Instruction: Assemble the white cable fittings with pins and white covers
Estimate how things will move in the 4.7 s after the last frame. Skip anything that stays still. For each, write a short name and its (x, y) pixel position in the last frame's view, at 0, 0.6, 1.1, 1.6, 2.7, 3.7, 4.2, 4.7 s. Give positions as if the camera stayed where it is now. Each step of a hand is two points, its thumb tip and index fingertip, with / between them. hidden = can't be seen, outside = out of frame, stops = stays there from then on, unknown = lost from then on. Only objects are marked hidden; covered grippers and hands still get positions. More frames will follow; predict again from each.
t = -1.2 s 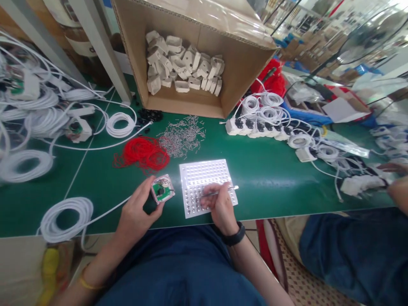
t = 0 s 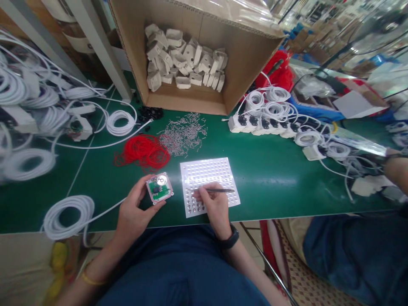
white cable fitting with green circuit board and coiled cable: (159, 188) (154, 190) (156, 190) (155, 190) hidden (161, 186) (157, 189) (145, 191)
metal tweezers: (214, 190) (179, 187) (182, 187) (179, 187) hidden hidden (158, 167) hidden
white square plastic cover: hidden hidden hidden hidden hidden (235, 160) (166, 182) (152, 185)
small silver disc: hidden (151, 193) (148, 194) (147, 194) hidden (161, 187) hidden hidden
right hand: (200, 187)/(203, 189) (175, 185)/(180, 186) (172, 185)/(175, 187) (171, 186)/(174, 187) (184, 79)/(180, 77) (234, 151)/(226, 153) (163, 176)/(157, 169) (149, 193)/(153, 167)

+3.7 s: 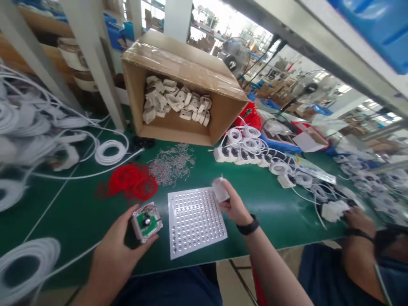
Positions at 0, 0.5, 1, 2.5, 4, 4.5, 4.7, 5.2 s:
white cable fitting with green circuit board and coiled cable: (147, 221) (143, 226) (130, 228) (133, 219) (147, 224) (150, 233) (150, 222) (143, 218)
metal tweezers: hidden (148, 201) hidden (155, 212) (151, 216) (151, 232) (174, 190) (176, 219)
white square plastic cover: (221, 190) (154, 217) (139, 221) (135, 216) (152, 222) (151, 232) (173, 199) (168, 191)
left hand: (154, 229)/(139, 206) (146, 231)/(140, 208) (140, 233)/(135, 204) (124, 203)/(138, 203) (151, 231)/(148, 208) (150, 233)/(153, 212) (153, 234)/(150, 210) (150, 227)/(139, 204)
right hand: (219, 182)/(212, 182) (152, 211)/(146, 203) (135, 230)/(142, 200) (133, 231)/(142, 216) (153, 235)/(150, 208) (157, 241)/(151, 215) (167, 211)/(170, 191) (187, 204)/(168, 217)

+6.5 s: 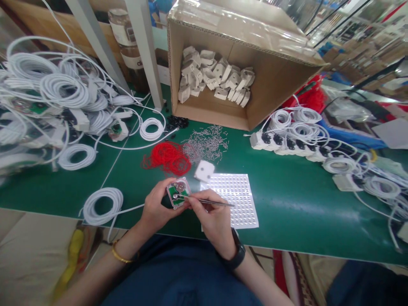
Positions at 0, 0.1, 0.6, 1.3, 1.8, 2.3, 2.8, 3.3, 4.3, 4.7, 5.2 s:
white cable fitting with green circuit board and coiled cable: (178, 193) (179, 190) (178, 190) (186, 193) (177, 194) (176, 197) (179, 196) (179, 192) (182, 171) (184, 173) (190, 164)
metal tweezers: (207, 201) (206, 199) (201, 169) (196, 184) (198, 194) (195, 200) (199, 199) (198, 196) (199, 177) (201, 179) (205, 175)
white square plastic cover: (205, 171) (205, 171) (201, 170) (190, 194) (179, 195) (176, 199) (179, 198) (179, 194) (182, 174) (185, 177) (195, 170)
left hand: (185, 202)/(175, 181) (185, 200)/(175, 179) (185, 201)/(171, 178) (190, 201)/(188, 183) (183, 206)/(169, 178) (181, 182)/(179, 188) (178, 186)/(182, 184) (179, 181)/(185, 178) (180, 157)/(186, 156) (182, 159)/(188, 159) (193, 151)/(196, 153)
right hand: (188, 200)/(187, 200) (192, 199)/(192, 197) (195, 172)/(208, 163) (193, 194)/(186, 178) (184, 198)/(185, 191) (176, 207)/(181, 195) (182, 203)/(187, 204) (179, 199)/(182, 190) (183, 177)/(185, 169) (185, 179)/(187, 172) (192, 170)/(194, 164)

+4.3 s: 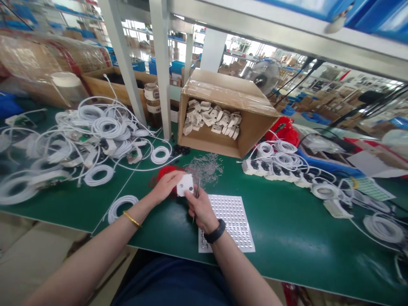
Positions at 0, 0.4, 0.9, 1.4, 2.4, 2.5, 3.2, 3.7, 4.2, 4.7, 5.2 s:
white cable fitting with green circuit board and coiled cable: (184, 186) (185, 188) (191, 181) (191, 183) (196, 210) stops
metal tweezers: (197, 192) (199, 194) (202, 191) (205, 191) hidden hidden hidden hidden hidden (223, 202) (215, 223)
white square plastic cover: (185, 184) (188, 187) (197, 182) (198, 184) hidden hidden (206, 208) stops
left hand: (183, 175)/(188, 175) (185, 176)/(189, 178) (194, 170)/(196, 173) (191, 173)/(196, 173) (207, 169)/(204, 173) unknown
right hand: (185, 190)/(187, 186) (186, 192)/(188, 188) (192, 184)/(194, 183) (191, 190)/(196, 183) (223, 173)/(224, 170) (225, 174)/(225, 169) (201, 191)/(200, 191) (200, 201)/(195, 201) (220, 182)/(217, 179) (214, 200)/(211, 197) (209, 221)/(206, 222)

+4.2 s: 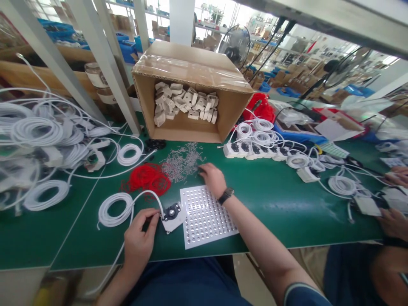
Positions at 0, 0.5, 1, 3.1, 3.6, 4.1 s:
white cable fitting with green circuit board and coiled cable: (173, 217) (173, 217) (173, 217) (172, 217) (175, 218) (331, 186)
metal tweezers: hidden (204, 195) (197, 219) (175, 221) hidden hidden
white square plastic cover: (174, 221) (174, 221) (174, 221) (166, 235) (224, 252) (333, 189)
left hand: (159, 215)/(160, 214) (159, 222)/(164, 216) (157, 156)/(155, 161) (109, 212)/(94, 211) unknown
right hand: (201, 174)/(197, 170) (195, 195)/(191, 192) (191, 218)/(188, 220) (182, 229)/(173, 202) (171, 240)/(179, 206) (302, 185)/(315, 179)

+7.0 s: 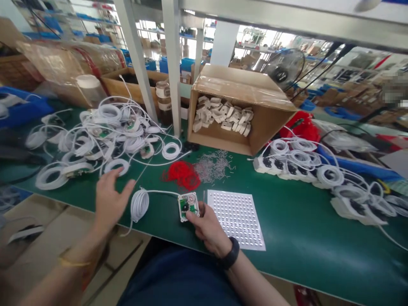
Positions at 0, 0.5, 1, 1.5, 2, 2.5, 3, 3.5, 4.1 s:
metal tweezers: (204, 204) (207, 203) (210, 201) (209, 199) (202, 175) (196, 158) (191, 161) hidden hidden
white cable fitting with green circuit board and coiled cable: (188, 206) (188, 205) (194, 207) (199, 212) (201, 211) stops
left hand: (144, 188)/(138, 176) (186, 215)/(177, 193) (194, 214)/(190, 188) (201, 218)/(199, 198) (202, 220)/(205, 198) (201, 219)/(205, 198) (202, 221)/(205, 196) (201, 220)/(200, 192) (202, 220)/(201, 197)

